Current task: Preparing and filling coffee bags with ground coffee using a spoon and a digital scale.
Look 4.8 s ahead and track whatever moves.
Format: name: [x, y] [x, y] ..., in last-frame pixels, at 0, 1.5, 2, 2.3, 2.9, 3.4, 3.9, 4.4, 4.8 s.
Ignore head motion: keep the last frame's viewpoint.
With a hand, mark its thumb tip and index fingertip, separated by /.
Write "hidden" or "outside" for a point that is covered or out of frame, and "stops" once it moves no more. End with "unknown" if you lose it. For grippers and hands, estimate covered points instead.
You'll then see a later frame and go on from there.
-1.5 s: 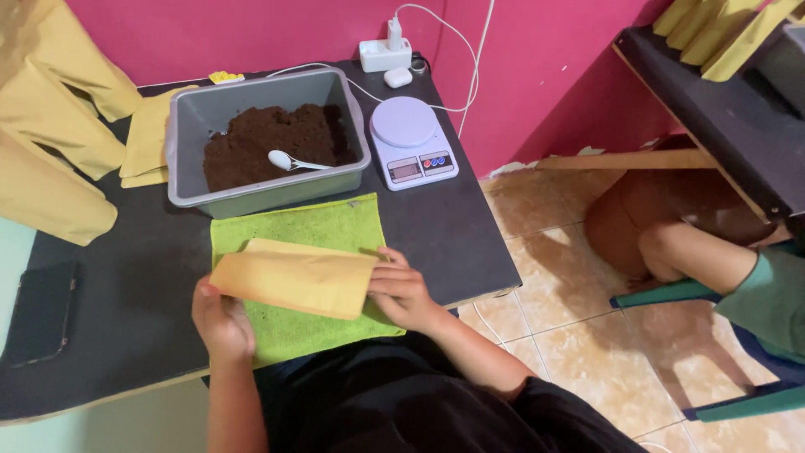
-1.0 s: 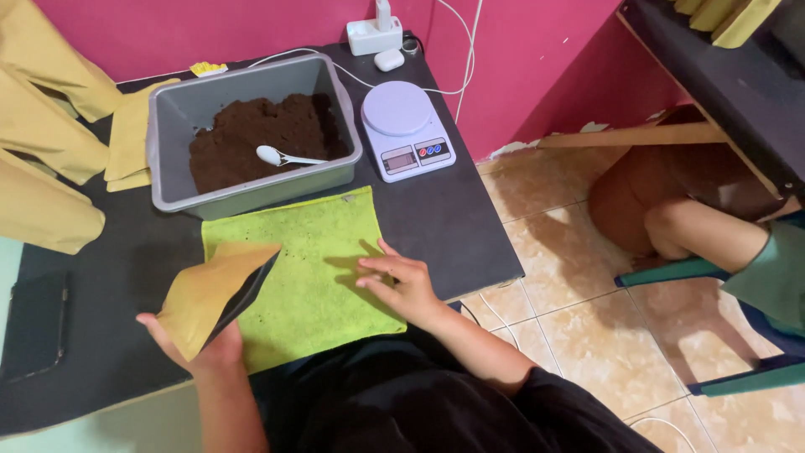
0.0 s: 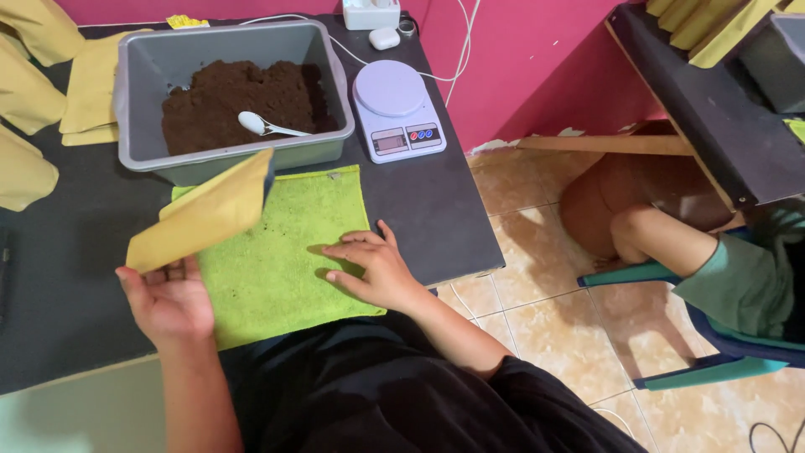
kraft coffee pouch with silver lining: [208, 214] [384, 260] [389, 280] [341, 293] [308, 362] [309, 358] [314, 325] [258, 263] [253, 241]
left hand: [119, 273]/[141, 245] [262, 286]/[266, 274] [288, 269]/[302, 267] [306, 331]/[262, 235] [306, 305]/[283, 278] [308, 298]/[298, 286] [319, 313]/[286, 255] [299, 267]/[291, 255] [317, 282]/[286, 268]
right hand: [328, 278]/[324, 252] [321, 289]/[326, 245] [318, 309]/[333, 250] [300, 355]/[337, 282] [305, 450]/[355, 358] [310, 429]/[385, 351] [380, 337]/[335, 237] [324, 272]/[329, 260] [324, 283]/[323, 251]

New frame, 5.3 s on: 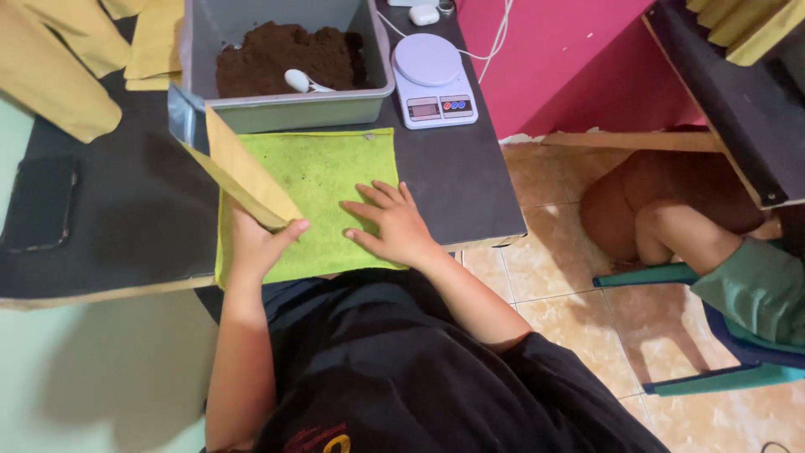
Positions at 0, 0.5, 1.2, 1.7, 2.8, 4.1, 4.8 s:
kraft coffee pouch with silver lining: [233, 164] [238, 154] [251, 131] [100, 159] [91, 77] [116, 69] [125, 76]
white plastic spoon: [309, 86] [309, 86] [309, 86] [313, 84] [306, 16] [289, 46] [247, 54]
left hand: [305, 231]/[250, 184] [308, 226]/[251, 172] [261, 202]/[252, 131] [208, 187]/[236, 126] outside/[3, 76] [190, 97]/[143, 76] [206, 114]/[141, 79]
right hand: [348, 235]/[343, 207] [344, 216]/[347, 172] [342, 162]/[343, 130] [326, 94]/[334, 84] outside [287, 36]/[288, 34] [244, 39]/[240, 36]

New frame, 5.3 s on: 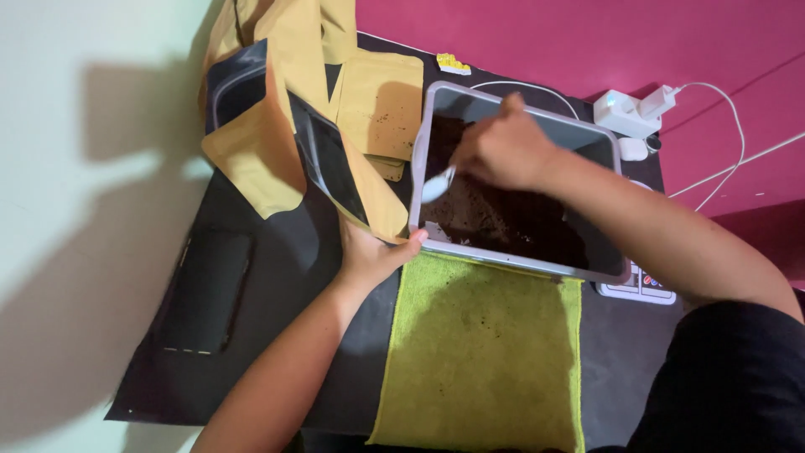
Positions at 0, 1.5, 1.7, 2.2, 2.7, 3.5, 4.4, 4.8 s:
kraft coffee pouch with silver lining: [346, 174] [334, 183] [325, 175] [341, 194] [338, 214] [340, 190] [344, 193] [337, 197]
white plastic spoon: [449, 175] [543, 198] [541, 197] [477, 131] [465, 128] [484, 127] [451, 192] [454, 147]
left hand: [414, 236]/[361, 176] [396, 231]/[333, 207] [399, 225]/[338, 193] [400, 255]/[359, 204] [406, 252]/[365, 211] [404, 263]/[354, 205] [408, 258]/[363, 202] [400, 267]/[366, 223]
right hand: [461, 168]/[459, 170] [560, 213]/[551, 206] [561, 212]/[554, 202] [500, 132]/[496, 137] [482, 129]/[477, 133] [506, 131]/[499, 131] [470, 177]/[460, 187] [476, 140]/[467, 144]

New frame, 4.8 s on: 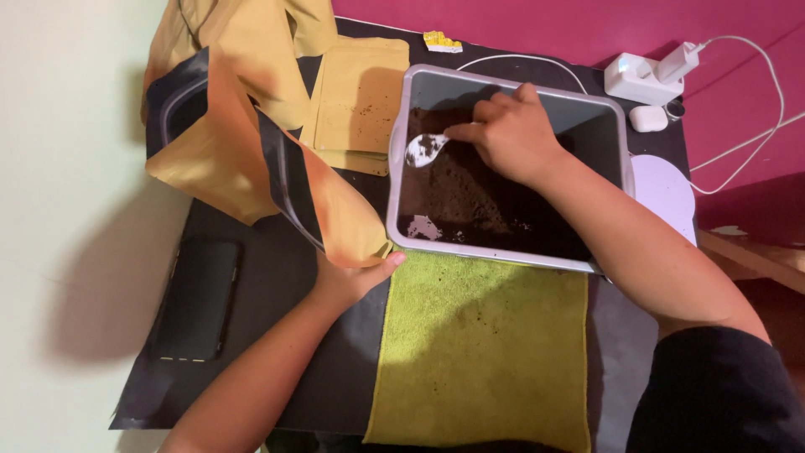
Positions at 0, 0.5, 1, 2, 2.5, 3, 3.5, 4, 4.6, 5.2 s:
kraft coffee pouch with silver lining: [324, 201] [320, 201] [323, 200] [323, 205] [317, 208] [313, 209] [313, 208] [307, 210] [305, 215] [263, 214]
white plastic spoon: [441, 140] [452, 119] [465, 115] [463, 179] [449, 129] [460, 119] [449, 119] [451, 118] [464, 101] [453, 108]
left hand: [394, 268]/[357, 225] [392, 268]/[363, 228] [393, 267]/[367, 233] [393, 271]/[366, 235] [395, 272]/[374, 241] [395, 267]/[373, 234] [392, 270]/[370, 237] [393, 259]/[354, 209] [393, 265]/[356, 215] [364, 257]/[329, 204]
right hand: [465, 131]/[456, 136] [477, 116]/[465, 120] [499, 117]/[480, 121] [485, 167]/[472, 174] [472, 123]/[465, 130] [482, 121]/[472, 124] [472, 121]/[460, 121] [473, 120]/[464, 121] [491, 100]/[484, 102] [471, 117]/[467, 115]

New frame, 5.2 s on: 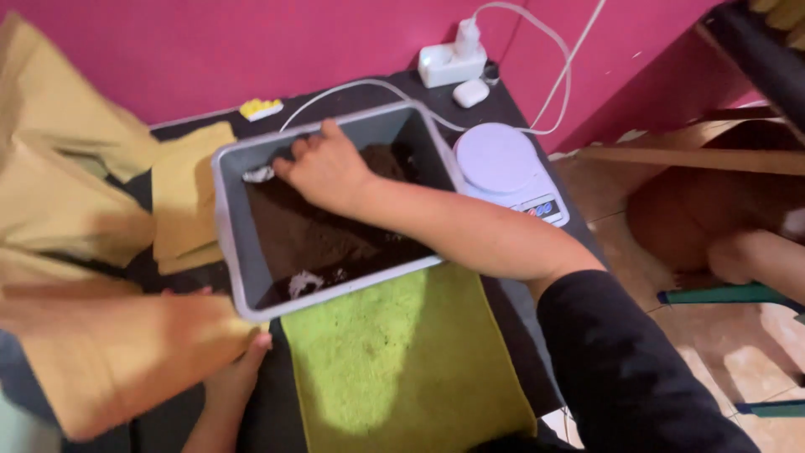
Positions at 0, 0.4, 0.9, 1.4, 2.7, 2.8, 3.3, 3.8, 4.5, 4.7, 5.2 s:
kraft coffee pouch with silver lining: [132, 350] [150, 350] [173, 330] [182, 323] [176, 353] [181, 351] [168, 356] [159, 356] [162, 356] [171, 352] [182, 336]
white plastic spoon: [273, 171] [300, 167] [311, 154] [292, 166] [292, 251] [296, 264] [288, 223] [282, 185] [280, 180] [282, 188] [285, 179]
left hand: [261, 338]/[207, 304] [275, 334]/[213, 296] [280, 332]/[232, 295] [295, 332]/[243, 306] [283, 332]/[205, 308] [282, 334]/[202, 310] [282, 338]/[191, 308] [280, 344]/[175, 305] [282, 354]/[169, 306] [275, 352]/[186, 319] [259, 334]/[215, 317]
right hand: [293, 171]/[291, 170] [325, 164]/[314, 162] [338, 157]/[324, 148] [304, 154]/[306, 159] [292, 244]/[298, 242] [291, 254]/[299, 254] [293, 210]/[287, 216] [291, 177]/[283, 177] [286, 178]/[295, 180] [286, 185]/[298, 188] [290, 171]/[298, 177]

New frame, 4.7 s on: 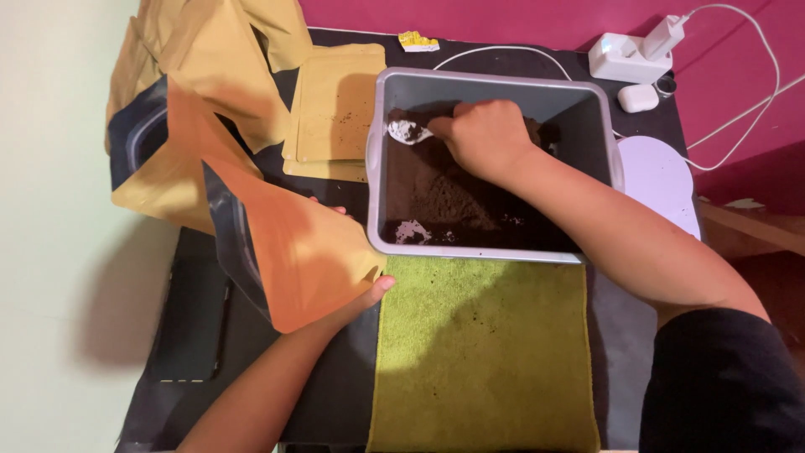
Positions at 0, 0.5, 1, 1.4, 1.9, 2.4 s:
kraft coffee pouch with silver lining: [289, 249] [290, 238] [249, 356] outside outside outside
white plastic spoon: [424, 131] [429, 123] [502, 196] stops
left hand: [374, 286]/[313, 224] [352, 262]/[323, 232] [368, 348]/[319, 290] outside/[416, 445] outside outside
right hand: [437, 128]/[444, 135] [444, 116]/[446, 125] [625, 409]/[648, 389] outside outside outside

